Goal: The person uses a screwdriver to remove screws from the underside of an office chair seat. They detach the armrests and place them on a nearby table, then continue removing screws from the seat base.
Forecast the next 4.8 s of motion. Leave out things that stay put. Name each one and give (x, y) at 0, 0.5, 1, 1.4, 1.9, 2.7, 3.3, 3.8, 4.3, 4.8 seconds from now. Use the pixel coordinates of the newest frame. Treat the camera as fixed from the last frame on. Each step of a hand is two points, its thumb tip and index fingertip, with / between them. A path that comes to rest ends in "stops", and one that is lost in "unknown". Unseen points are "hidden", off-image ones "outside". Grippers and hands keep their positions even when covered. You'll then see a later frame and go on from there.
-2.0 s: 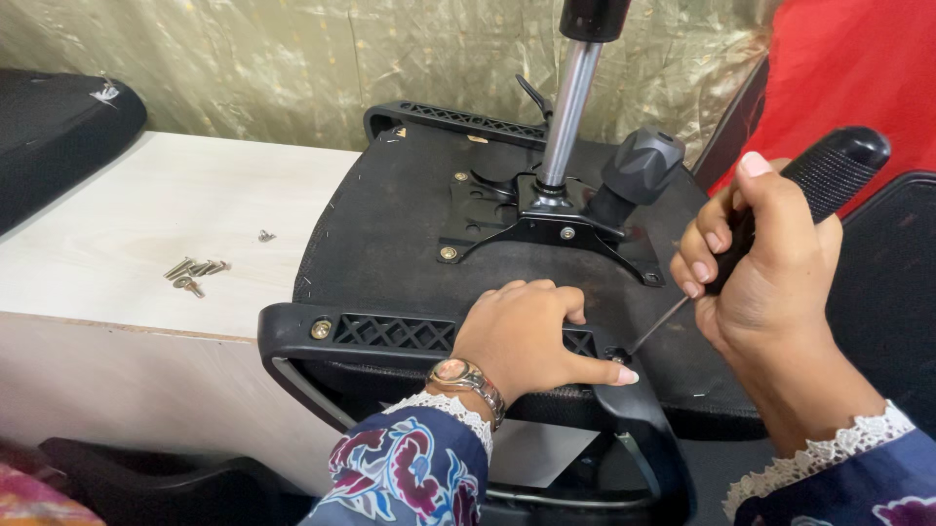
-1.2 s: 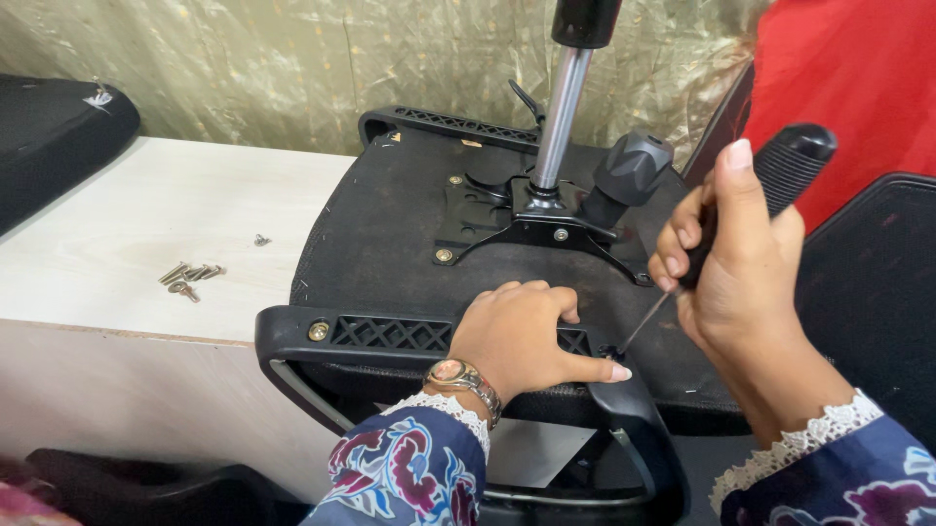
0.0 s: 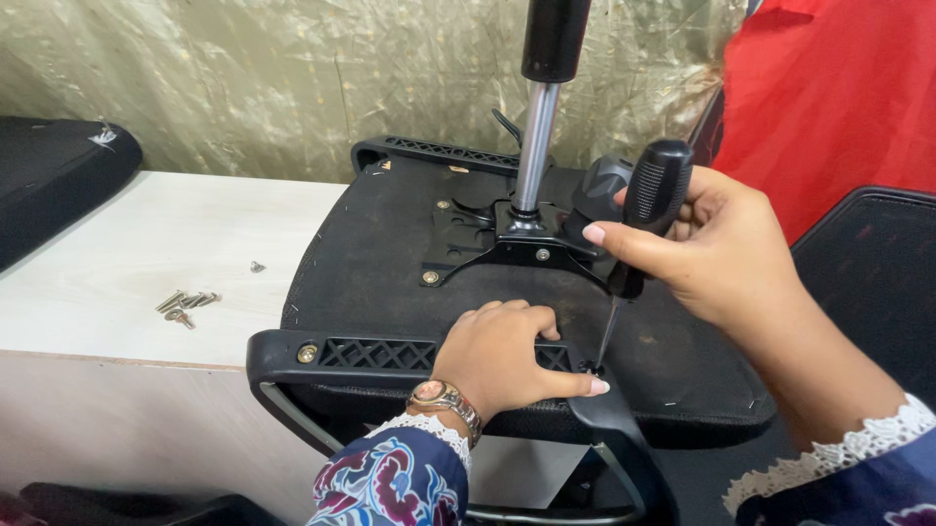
black-handled screwdriver: (639, 241) (636, 242) (646, 237) (642, 235) (654, 237) (653, 236) (662, 237) (662, 231) (666, 238) (653, 234)
right hand: (603, 233)/(624, 203) (605, 292)/(623, 262) (611, 263)/(613, 226) (615, 257)/(614, 223) (626, 256)/(623, 213) (625, 261)/(618, 216) (629, 268)/(645, 226) (629, 252)/(632, 203) (626, 259)/(640, 224) (636, 265)/(639, 220)

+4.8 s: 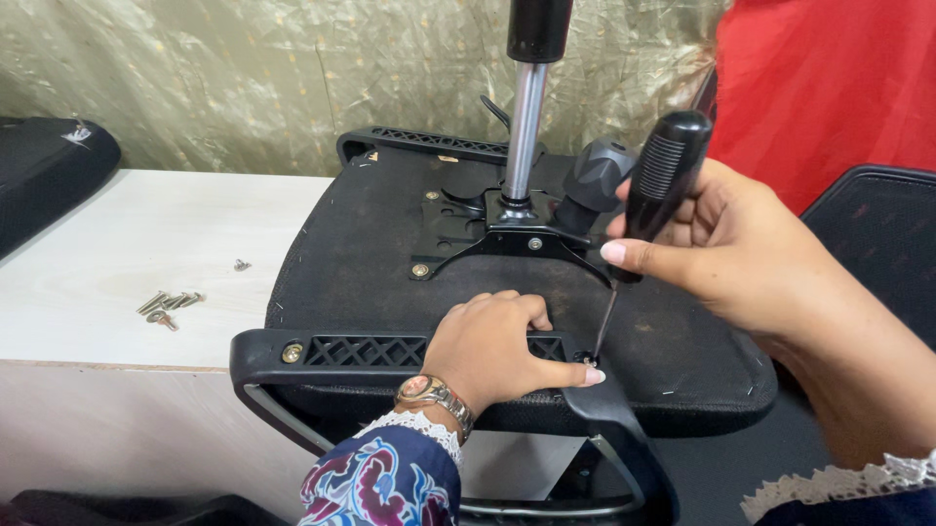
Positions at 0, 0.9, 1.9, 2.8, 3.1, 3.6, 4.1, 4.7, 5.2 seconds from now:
black-handled screwdriver: (645, 221) (651, 218) (646, 223) (652, 216) (655, 215) (666, 223) (663, 226) (666, 221) (661, 218)

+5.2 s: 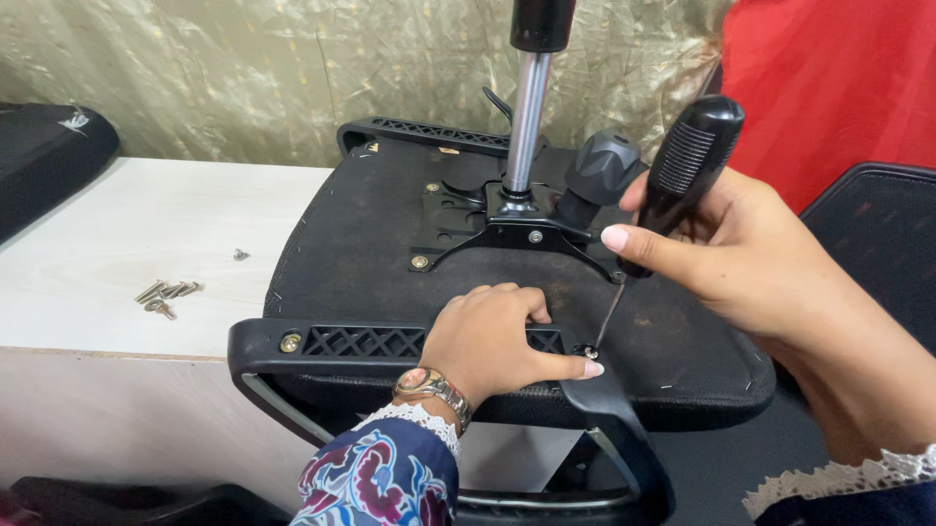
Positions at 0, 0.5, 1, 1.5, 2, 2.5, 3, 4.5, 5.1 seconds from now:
black-handled screwdriver: (661, 210) (647, 207) (660, 208) (659, 212) (640, 215) (650, 206) (662, 215) (656, 205) (613, 256)
left hand: (593, 376)/(531, 335) (592, 377)/(530, 333) (594, 376)/(531, 334) (593, 376)/(531, 333) (594, 379)/(530, 336) (594, 377)/(530, 334) (594, 377)/(531, 334) (599, 366)/(582, 350) (605, 367)/(579, 349)
right hand: (625, 244)/(627, 213) (628, 235)/(627, 182) (626, 229)/(626, 185) (611, 244)/(620, 210) (610, 256)/(609, 210) (626, 236)/(616, 192) (606, 248)/(614, 220) (644, 228)/(619, 172) (640, 244)/(632, 235)

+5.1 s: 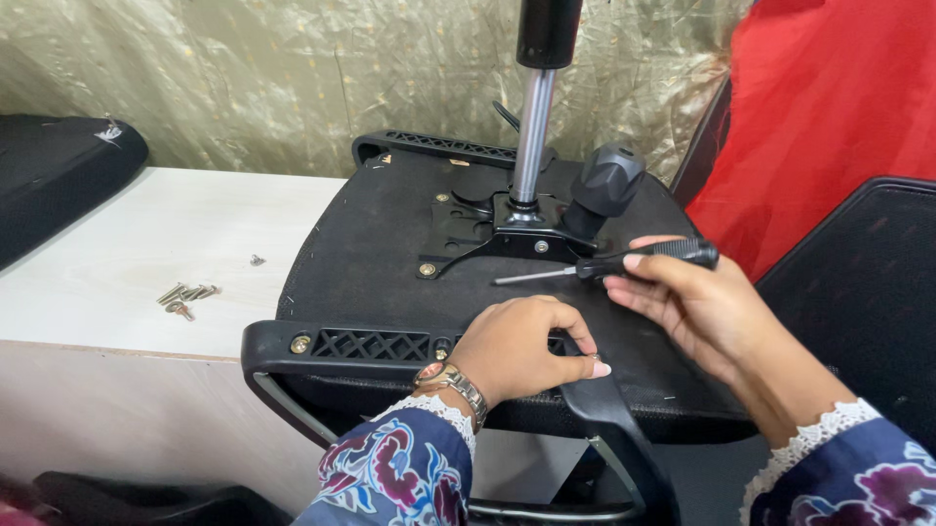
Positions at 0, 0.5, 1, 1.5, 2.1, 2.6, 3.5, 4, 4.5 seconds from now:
black-handled screwdriver: (614, 266) (583, 304) stops
left hand: (603, 375)/(579, 357) (541, 310)/(562, 296) (540, 319)/(559, 294) stops
right hand: (640, 255)/(634, 246) (603, 315)/(614, 293) (586, 371)/(585, 354) (577, 372)/(589, 354) (586, 369)/(599, 359) (582, 372)/(575, 346) (579, 371)/(589, 348) (584, 375)/(603, 349) (582, 364)/(603, 353)

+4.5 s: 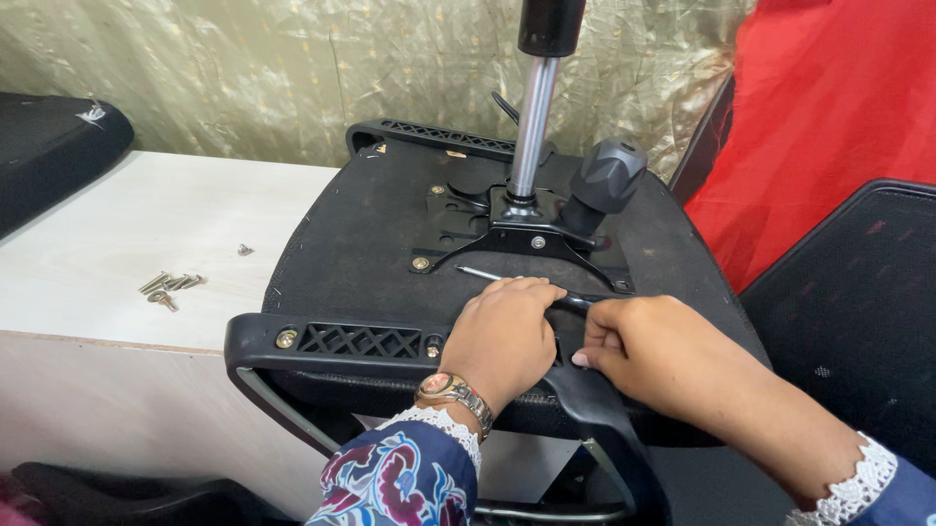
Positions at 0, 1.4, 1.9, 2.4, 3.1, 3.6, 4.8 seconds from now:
metal screw: hidden (487, 263) (278, 230) (262, 245) (244, 264) stops
left hand: (538, 317)/(555, 293) (481, 252)/(487, 249) (278, 236)/(278, 223) (221, 283)/(224, 272) (234, 272)/(236, 251) (333, 237)/(344, 226) (432, 303)/(429, 261)
right hand: (578, 362)/(600, 351) (508, 250)/(518, 247) (453, 303)/(465, 296) (444, 302)/(460, 297) (450, 300)/(471, 299) (453, 302)/(471, 297) (587, 321)/(588, 289)

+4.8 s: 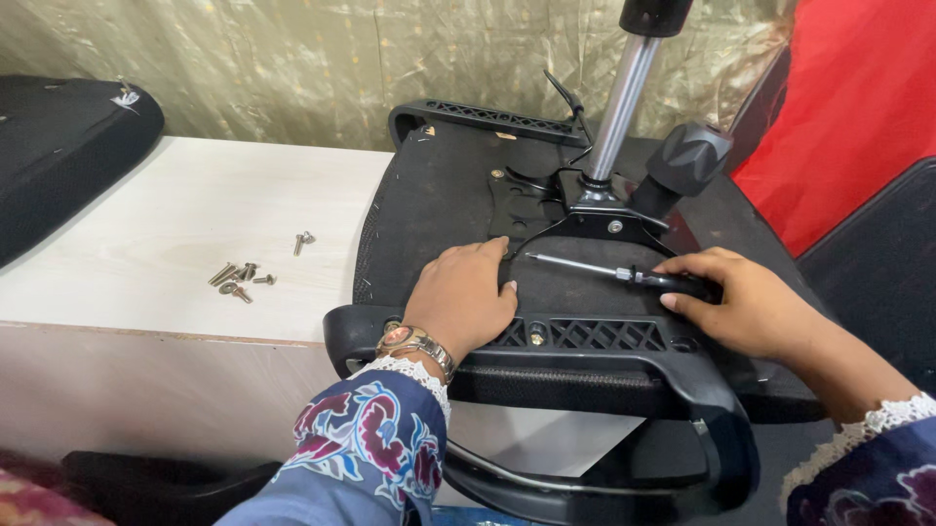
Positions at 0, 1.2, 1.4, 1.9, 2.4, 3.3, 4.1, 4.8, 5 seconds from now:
black-handled screwdriver: (651, 279) (645, 222) (650, 219) (644, 217) (640, 230) (630, 219) (608, 212) (583, 212) (602, 225)
left hand: (509, 286)/(501, 244) (540, 317)/(502, 314) (540, 320)/(502, 318) (538, 318)/(499, 317) (538, 321)/(495, 317) stops
right hand: (660, 303)/(657, 272) (674, 166)/(658, 167) (670, 167)/(669, 158) (658, 166)/(660, 159) (647, 176)/(657, 164) (597, 167)/(614, 174) (559, 193)/(602, 164) (535, 199)/(550, 177) (538, 192)/(567, 207)

